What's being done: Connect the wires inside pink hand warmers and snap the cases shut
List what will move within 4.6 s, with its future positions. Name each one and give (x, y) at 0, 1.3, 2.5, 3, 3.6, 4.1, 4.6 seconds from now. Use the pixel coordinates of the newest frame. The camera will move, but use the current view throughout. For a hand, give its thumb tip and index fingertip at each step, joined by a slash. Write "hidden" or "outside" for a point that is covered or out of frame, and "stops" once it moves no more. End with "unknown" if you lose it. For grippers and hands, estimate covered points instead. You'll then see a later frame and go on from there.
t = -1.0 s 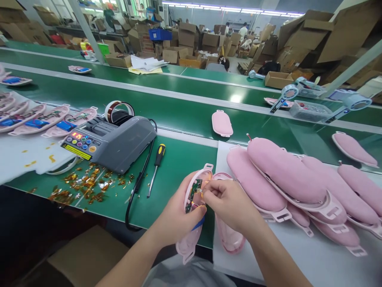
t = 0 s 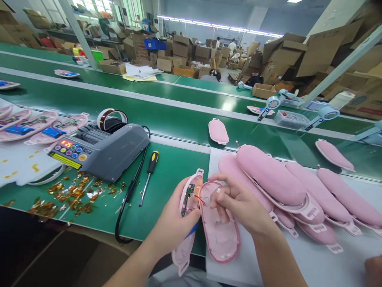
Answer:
pink base shell with battery and circuit board: (187, 223) (190, 222) (191, 213) (184, 223) (179, 226) (177, 228) (183, 221)
pink padded cover with wires: (219, 222) (219, 232) hidden hidden (217, 220) stops
small black screwdriver: (129, 194) (129, 194) (129, 194) (129, 194) hidden hidden (227, 228)
left hand: (201, 209)/(198, 179) (200, 214)/(199, 181) (201, 210)/(202, 187) (191, 218)/(194, 190) (193, 221)/(190, 194) (188, 223)/(189, 192) (191, 215)/(197, 191)
right hand: (211, 191)/(207, 189) (206, 206)/(207, 216) unknown

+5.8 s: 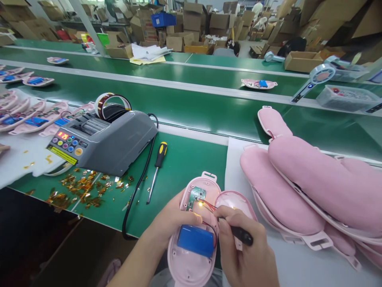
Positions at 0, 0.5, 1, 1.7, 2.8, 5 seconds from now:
pink base shell with battery and circuit board: (195, 233) (194, 232) (197, 239) (201, 251) (201, 213) (190, 195)
pink padded cover with wires: (237, 221) (235, 231) (232, 243) (229, 223) (237, 194) (210, 183)
small black screwdriver: (232, 227) (191, 194) (167, 174) stops
right hand: (222, 223)/(221, 224) (224, 217)/(212, 217) (224, 214)/(219, 216) (239, 265)/(240, 249) (243, 249)/(234, 201) (189, 207)/(192, 180)

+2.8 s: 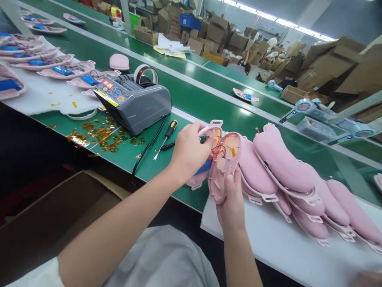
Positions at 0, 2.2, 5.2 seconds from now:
pink base shell with battery and circuit board: (203, 158) (196, 150) (197, 182)
pink padded cover with wires: (224, 166) (203, 147) (202, 187)
left hand: (211, 139)/(209, 138) (212, 142)/(202, 128) (225, 171)/(220, 190)
right hand: (227, 175)/(225, 158) (195, 154)/(198, 144) (218, 184)/(222, 168)

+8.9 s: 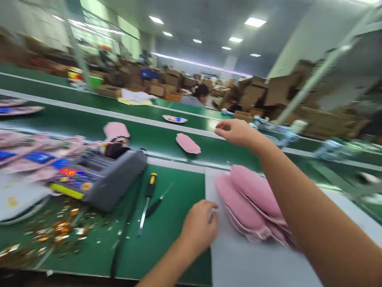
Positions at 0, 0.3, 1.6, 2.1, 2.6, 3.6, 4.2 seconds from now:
pink base shell with battery and circuit board: (258, 203) (264, 204) (183, 250) (183, 260) (193, 245) stops
pink padded cover with wires: (257, 191) (263, 192) (225, 244) (222, 239) (220, 235) stops
left hand: (218, 214)/(223, 210) (227, 207)/(222, 201) (176, 221)/(195, 219) (166, 232)/(194, 260) (197, 226)/(211, 218) (197, 225)/(208, 213) (197, 222)/(209, 214)
right hand: (225, 135)/(227, 133) (268, 191)/(266, 181) (239, 250)/(235, 243) unknown

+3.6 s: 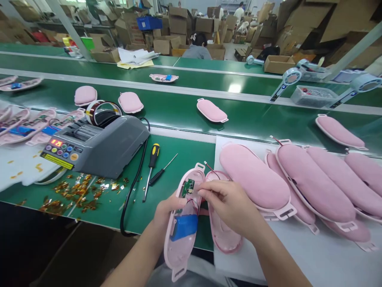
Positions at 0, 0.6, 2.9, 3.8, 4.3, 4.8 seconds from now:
pink base shell with battery and circuit board: (183, 221) (184, 219) (186, 217) (184, 216) (186, 218) (194, 218)
left hand: (188, 201)/(206, 187) (188, 198)/(206, 189) (190, 203)/(202, 175) (188, 207)/(198, 172) (190, 212)/(199, 173) (201, 209)/(196, 170)
right hand: (203, 191)/(196, 199) (213, 207)/(200, 215) (208, 166)/(205, 169) (220, 167)/(219, 164) (199, 198)/(204, 207) (199, 197)/(204, 207)

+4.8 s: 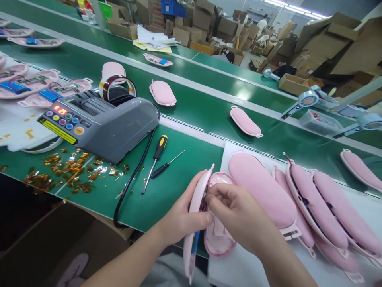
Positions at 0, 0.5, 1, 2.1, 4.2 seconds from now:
pink base shell with battery and circuit board: (198, 222) (192, 219) (200, 213) (191, 216) (198, 194)
pink padded cover with wires: (220, 217) (223, 213) (236, 220) (215, 232) (218, 195)
left hand: (214, 216)/(207, 171) (204, 208)/(211, 177) (206, 206)/(205, 184) (208, 188)/(204, 179) (211, 190)/(212, 163)
right hand: (209, 201)/(214, 213) (229, 230)/(237, 219) (244, 248)/(246, 230) (218, 261)/(217, 271) (216, 212)/(219, 188)

